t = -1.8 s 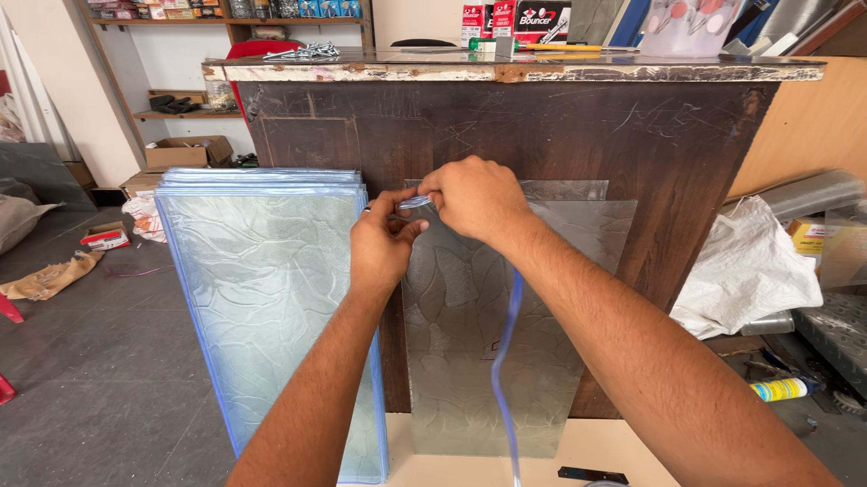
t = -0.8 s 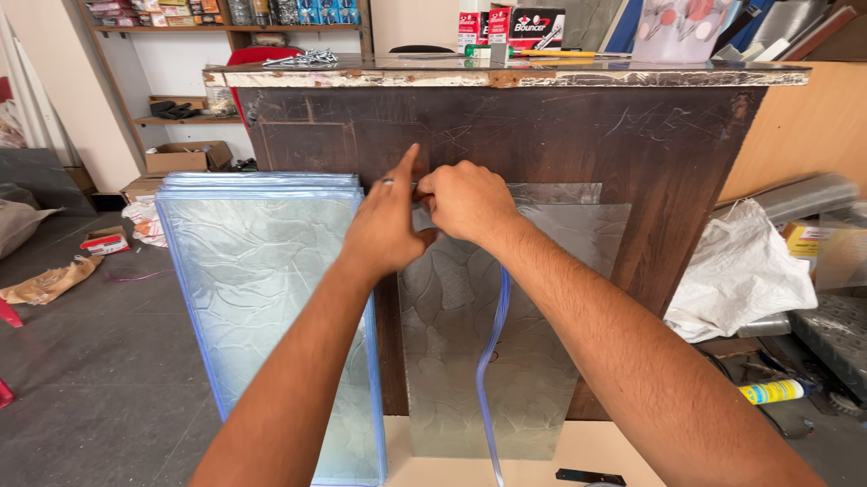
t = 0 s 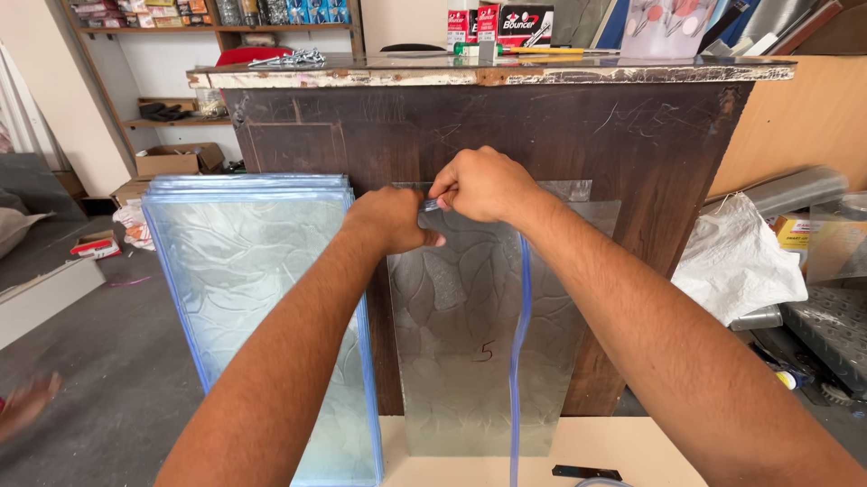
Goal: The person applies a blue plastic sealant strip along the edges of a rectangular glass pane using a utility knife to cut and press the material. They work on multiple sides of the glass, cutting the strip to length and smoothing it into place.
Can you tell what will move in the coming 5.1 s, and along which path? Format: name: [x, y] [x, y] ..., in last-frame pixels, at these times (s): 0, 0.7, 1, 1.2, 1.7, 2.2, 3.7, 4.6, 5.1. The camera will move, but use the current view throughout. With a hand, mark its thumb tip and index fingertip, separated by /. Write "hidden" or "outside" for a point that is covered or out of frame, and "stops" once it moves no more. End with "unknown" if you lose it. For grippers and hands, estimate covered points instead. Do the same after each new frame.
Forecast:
blue plastic sealant strip: [523, 325] [512, 321] [545, 310] [553, 311] [535, 309] [624, 307] [669, 292] [667, 283] [664, 294]
left hand: [437, 249]/[420, 207] [454, 242]/[440, 166] [478, 243]/[431, 215] [483, 242]/[429, 223] [497, 236]/[468, 175] [508, 249]/[454, 225] [562, 238]/[521, 215] [593, 239]/[560, 210] [598, 237]/[562, 215]
right hand: [445, 202]/[434, 195] [445, 208]/[436, 201] [473, 196]/[461, 186] [479, 198]/[463, 191] [483, 207]/[469, 198] [520, 201]/[503, 191] [571, 200]/[582, 190] [603, 195]/[592, 185] [633, 201]/[603, 186]

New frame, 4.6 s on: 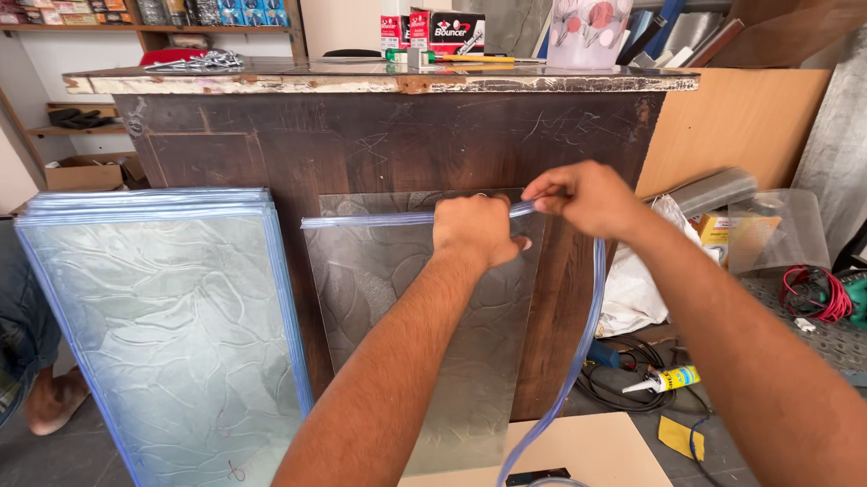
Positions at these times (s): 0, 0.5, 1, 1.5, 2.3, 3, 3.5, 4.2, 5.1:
blue plastic sealant strip: [597, 291] [595, 302] [579, 325] [562, 304] [574, 296] [573, 294] [578, 258] [552, 384] [566, 319]
black utility knife: [536, 476] [536, 476] [536, 476] [536, 476] [555, 482] [647, 287] [585, 240] [565, 221] [559, 227]
left hand: [527, 250]/[494, 221] [532, 248]/[497, 226] [534, 239]/[502, 209] [527, 221]/[510, 220] [533, 223]/[528, 220] [532, 227]/[527, 220] stops
right hand: [535, 205]/[525, 195] [564, 210]/[535, 196] [556, 234]/[539, 206] [551, 438]/[555, 435] [556, 478]/[566, 477] [620, 309]/[622, 301] [548, 264]/[559, 251] [546, 240]/[552, 245] [562, 234]/[566, 233]

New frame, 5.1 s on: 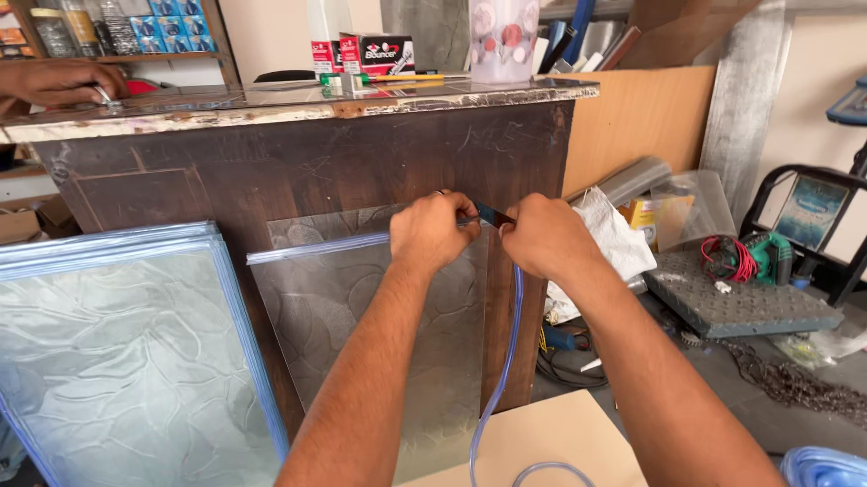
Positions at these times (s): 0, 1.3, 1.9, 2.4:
blue plastic sealant strip: [518, 304] [526, 316] [516, 330] [508, 319]
black utility knife: [497, 218] [494, 197] [486, 218] [480, 210]
right hand: [504, 225]/[507, 225] [510, 215]/[510, 205] [497, 232]/[497, 217] [491, 223]/[489, 213]

